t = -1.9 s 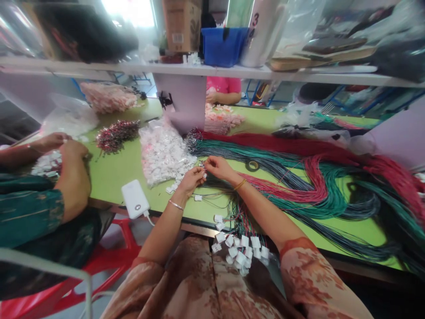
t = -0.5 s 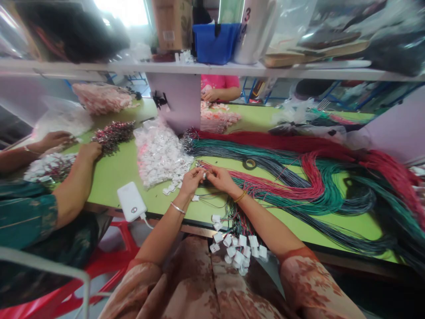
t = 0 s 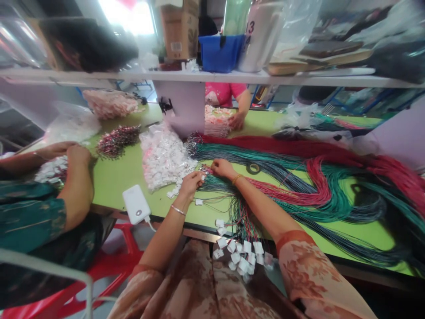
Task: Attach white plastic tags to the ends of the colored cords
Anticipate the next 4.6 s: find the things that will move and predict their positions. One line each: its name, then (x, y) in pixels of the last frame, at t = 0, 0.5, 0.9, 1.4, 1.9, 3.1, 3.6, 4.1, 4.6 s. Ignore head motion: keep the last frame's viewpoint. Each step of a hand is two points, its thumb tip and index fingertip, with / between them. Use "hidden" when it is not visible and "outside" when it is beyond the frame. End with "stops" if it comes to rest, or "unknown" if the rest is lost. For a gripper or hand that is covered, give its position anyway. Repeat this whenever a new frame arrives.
white plastic tag: (202, 178) (203, 177) (204, 177) (207, 178) (208, 182) hidden (202, 214) stops
white plastic tag: hidden hidden hidden hidden hidden hidden (187, 189) (185, 166) (190, 170)
left hand: (204, 174)/(204, 174) (205, 174)/(204, 174) (205, 173)/(204, 173) (208, 175)/(207, 174) (211, 177)/(211, 178) (213, 193)/(209, 195) (189, 192)/(191, 192) (188, 169)/(188, 164) (190, 169)/(189, 166)
right hand: (213, 167)/(213, 168) (203, 161)/(204, 164) (211, 173)/(216, 178) (209, 176)/(215, 182) (210, 181)/(212, 183) unknown

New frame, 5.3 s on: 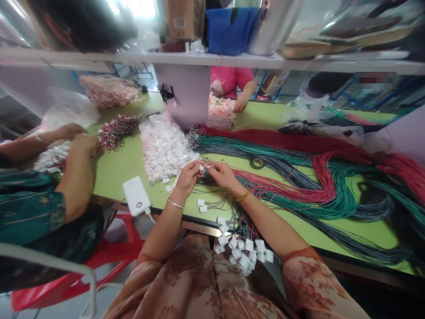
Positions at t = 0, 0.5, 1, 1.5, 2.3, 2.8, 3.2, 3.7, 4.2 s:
right hand: (207, 169)/(213, 174) (206, 171)/(212, 177) (210, 169)/(214, 174) (220, 168)/(220, 171) (212, 171)/(215, 175) (211, 174)/(212, 176) (212, 166)/(212, 170) (213, 163)/(213, 164) (207, 158)/(208, 161)

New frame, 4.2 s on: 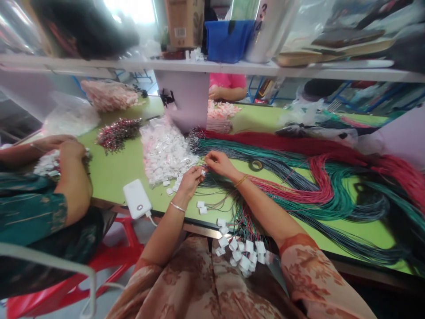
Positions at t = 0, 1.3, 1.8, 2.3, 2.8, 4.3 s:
white plastic tag: (203, 173) (208, 175) (230, 215) hidden hidden hidden
left hand: (205, 169)/(203, 170) (210, 171)/(209, 171) (234, 218)/(235, 219) (210, 201)/(214, 201) (188, 185)/(192, 182) (197, 179)/(199, 177)
right hand: (207, 161)/(208, 163) (211, 174)/(216, 178) (212, 184)/(214, 186) (207, 194)/(208, 195) (205, 180)/(207, 180) (212, 176)/(213, 177)

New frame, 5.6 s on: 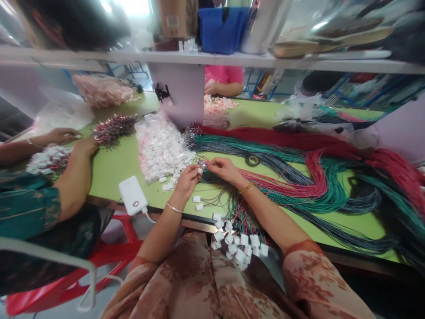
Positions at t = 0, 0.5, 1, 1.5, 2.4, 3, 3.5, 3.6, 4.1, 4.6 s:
right hand: (208, 168)/(209, 169) (210, 173)/(211, 175) (208, 172)/(210, 175) (207, 172)/(211, 176) (209, 176)/(210, 179) (208, 168)/(207, 167) (210, 171)/(210, 172) (210, 171)/(210, 172) (209, 170)/(213, 175) (208, 171)/(214, 176)

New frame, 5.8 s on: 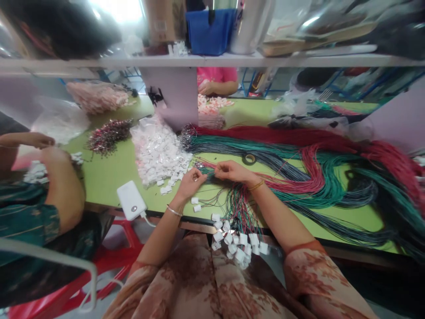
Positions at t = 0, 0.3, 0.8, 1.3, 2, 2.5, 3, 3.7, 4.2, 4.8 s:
black tape roll: (249, 159) (245, 158) (213, 176) (211, 182) (213, 162) (209, 188) (213, 185) (222, 193) (235, 176) (247, 160)
right hand: (215, 178)/(217, 177) (239, 161)/(240, 162) (217, 177)/(222, 180) (212, 184)/(218, 187) (211, 166)/(218, 160) (213, 179)/(213, 188) (210, 184)/(214, 185) (217, 184)/(222, 190) (227, 226)/(217, 227) (210, 175)/(210, 175)

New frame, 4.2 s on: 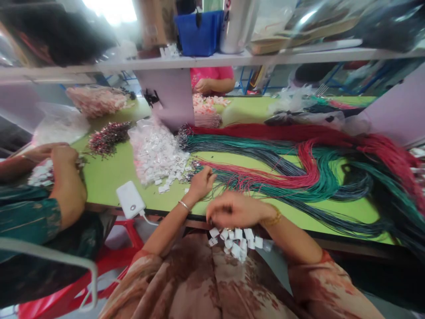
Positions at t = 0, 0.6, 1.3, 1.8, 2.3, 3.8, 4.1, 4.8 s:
black tape roll: (229, 173) (241, 158) stops
white plastic tag: hidden hidden hidden (181, 162) (191, 167) (189, 176) (193, 173) (194, 172)
left hand: (211, 175)/(210, 176) (219, 207)/(223, 205) (169, 186)/(170, 183) (185, 163)/(183, 161) (191, 166)/(191, 163) (190, 174)/(190, 175) (194, 171)/(195, 171) (194, 169)/(195, 169)
right hand: (219, 220)/(210, 222) (205, 173)/(206, 173) (200, 174)/(199, 174) (194, 162)/(197, 164) (199, 171)/(200, 171) (209, 168)/(209, 169) (209, 166)/(209, 168) (210, 163)/(210, 165)

